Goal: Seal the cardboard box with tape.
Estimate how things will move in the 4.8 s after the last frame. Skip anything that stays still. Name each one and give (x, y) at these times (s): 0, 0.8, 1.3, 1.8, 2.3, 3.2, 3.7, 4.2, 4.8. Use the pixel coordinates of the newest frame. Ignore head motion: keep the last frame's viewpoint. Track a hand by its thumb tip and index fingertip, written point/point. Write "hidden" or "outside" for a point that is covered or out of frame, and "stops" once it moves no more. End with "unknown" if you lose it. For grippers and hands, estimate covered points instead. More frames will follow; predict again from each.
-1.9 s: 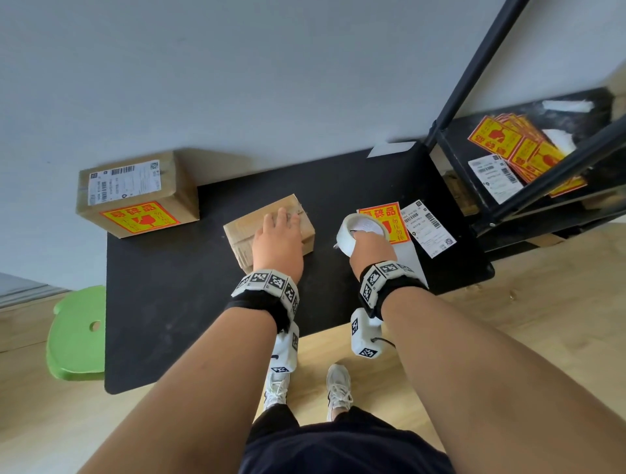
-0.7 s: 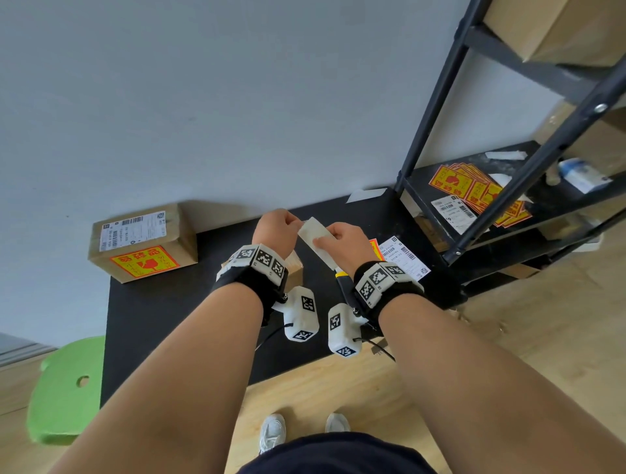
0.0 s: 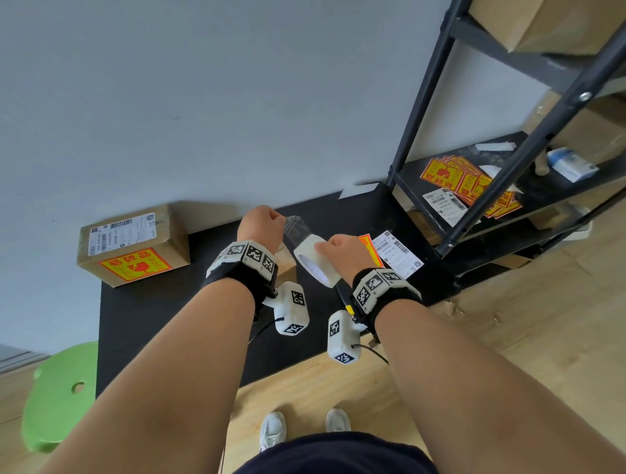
small cardboard box: (285, 262) (285, 262) (285, 262) (285, 262) (276, 267) (276, 273) (277, 279) (273, 276) (271, 280)
roll of clear tape: (316, 260) (328, 284) (302, 282) (300, 280) (301, 281) (312, 264) (303, 248) (315, 251) (317, 248)
black and yellow utility knife: (346, 297) hidden hidden hidden hidden hidden hidden hidden (339, 273)
left hand: (278, 214)/(280, 221) (262, 217)/(267, 227) (262, 219)/(265, 228) (266, 234)/(268, 234) (276, 229)/(275, 228) (265, 243)/(265, 253) (260, 249)/(257, 263) (282, 253)/(288, 256) (287, 260)/(289, 256)
right hand: (319, 243)/(333, 257) (319, 257)/(335, 270) (300, 258)/(316, 271) (300, 261)/(315, 274) (298, 260)/(314, 271) (315, 262)/(320, 266) (297, 247)/(305, 258) (334, 242)/(333, 237) (337, 289)/(348, 272)

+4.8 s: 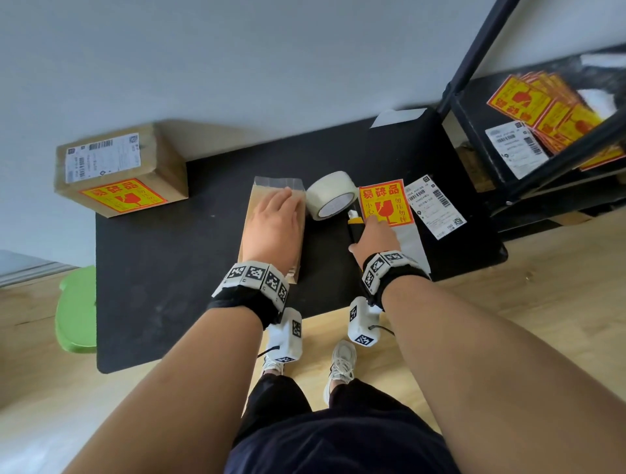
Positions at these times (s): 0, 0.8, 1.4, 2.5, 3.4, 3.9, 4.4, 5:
small cardboard box: (274, 230) (275, 230) (274, 231) (273, 226) (276, 213) (276, 215) (272, 220) (282, 224)
roll of clear tape: (332, 195) (332, 195) (332, 195) (332, 195) (325, 199) (333, 189) (354, 192) (357, 192)
black and yellow utility knife: (356, 229) (345, 202) (323, 220) (383, 217) (389, 273) (389, 273) (389, 273) hidden
left hand: (293, 208)/(297, 202) (297, 212)/(298, 194) (297, 218)/(298, 192) (290, 205)/(295, 202) (309, 190)/(249, 177) (306, 198)/(249, 174) (305, 199)/(253, 176) (259, 199)/(258, 204)
right hand: (353, 244)/(368, 225) (335, 203)/(341, 180) (324, 226)/(336, 184) (377, 227)/(384, 224) (330, 194)/(329, 170) (339, 194)/(339, 185) (355, 200)/(352, 199) (318, 195)/(316, 204)

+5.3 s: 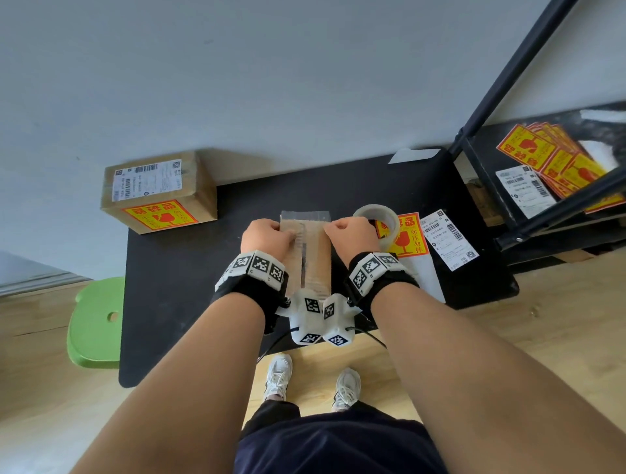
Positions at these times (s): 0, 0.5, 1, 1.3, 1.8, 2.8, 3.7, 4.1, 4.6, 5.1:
small cardboard box: (305, 254) (309, 255) (310, 258) (308, 258) (311, 260) (310, 261) (292, 225) (291, 217) (284, 220) (284, 220)
left hand: (292, 230)/(290, 236) (291, 234)/(296, 225) (290, 229)/(288, 222) (287, 226)/(288, 209) (299, 237)/(295, 217) (292, 237)/(282, 221) (259, 230)/(258, 223) (259, 227)/(248, 216) (343, 225)/(348, 192) (373, 245)/(375, 242)
right hand: (331, 225)/(326, 235) (321, 224)/(320, 217) (323, 225)/(323, 218) (324, 225)/(313, 210) (323, 225)/(311, 218) (316, 227)/(326, 227) (318, 221)/(318, 229) (322, 210)/(329, 204) (425, 227)/(414, 234) (435, 251)/(430, 253)

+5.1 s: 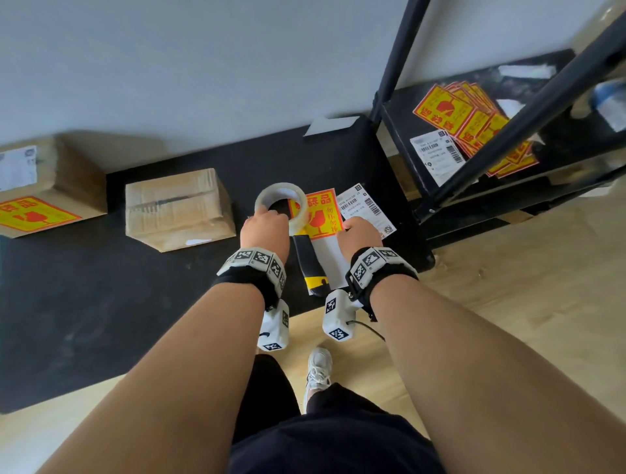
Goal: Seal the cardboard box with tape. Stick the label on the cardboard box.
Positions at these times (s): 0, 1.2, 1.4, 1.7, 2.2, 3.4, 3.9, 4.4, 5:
roll of clear tape: (282, 206) (268, 164) stops
yellow and red fragile sticker: (317, 214) (308, 213) (313, 201) (327, 177) (345, 158) (302, 209) (306, 206) (335, 181) (375, 176)
white backing paper: (332, 256) (316, 239) (319, 231) (327, 214) (337, 211) (308, 239) (311, 233) (303, 208) (295, 197)
left hand: (274, 230)/(280, 226) (272, 187)/(277, 174) (274, 187)/(280, 177) (290, 181)/(287, 173) (316, 179)/(315, 186) (307, 209)/(309, 207) (305, 210)/(307, 210) (273, 207)/(282, 210) (270, 202)/(278, 206)
right hand: (348, 229)/(345, 231) (331, 190)/(325, 190) (341, 174)/(334, 173) (360, 152)/(351, 151) (389, 125)/(385, 120) (319, 212)/(313, 211) (324, 208)/(317, 214) (362, 193)/(355, 196) (403, 184)/(395, 181)

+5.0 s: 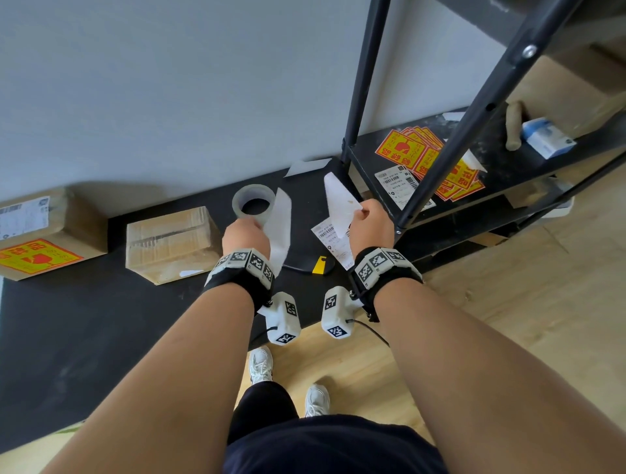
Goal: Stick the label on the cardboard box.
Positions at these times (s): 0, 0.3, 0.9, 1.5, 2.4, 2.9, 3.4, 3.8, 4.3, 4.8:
yellow and red fragile sticker: (341, 203) (334, 207) (319, 212) (281, 215) (186, 249) (173, 262) (172, 247) (165, 239) (174, 239) (175, 240)
white backing paper: (278, 227) (298, 216) (307, 223) stops
left hand: (254, 231)/(262, 235) (278, 215)/(286, 222) (308, 190)/(301, 210) (249, 210)/(256, 216) (116, 251)/(131, 257) (126, 281)/(145, 268) (119, 256)/(124, 247) (140, 225)/(142, 236) (147, 231)/(149, 242) (147, 232)/(147, 241)
right hand: (366, 209)/(360, 207) (359, 208)/(351, 202) (336, 211)/(324, 206) (316, 210)/(318, 200) (216, 240)/(215, 245) (204, 252)/(200, 260) (198, 237)/(198, 245) (186, 226)/(194, 228) (192, 220)/(200, 234) (196, 224)/(213, 228)

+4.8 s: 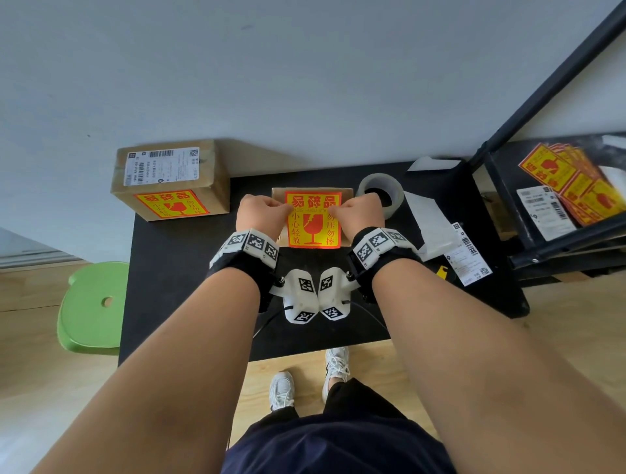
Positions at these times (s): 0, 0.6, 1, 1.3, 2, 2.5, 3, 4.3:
small cardboard box: (312, 217) (312, 217) (312, 217) (311, 211) (305, 230) stops
left hand: (289, 205)/(288, 214) (289, 200)/(286, 211) (289, 198)/(284, 211) (285, 197)/(271, 201) (275, 199)/(262, 205) (292, 232)/(294, 204) (299, 238)/(285, 208) (294, 228)/(287, 200)
right hand: (330, 206)/(342, 212) (329, 200)/(341, 209) (329, 198)/(341, 209) (327, 197)/(351, 195) (336, 196)/(337, 211) (329, 211)/(347, 194) (323, 245)/(323, 212) (327, 201)/(346, 213)

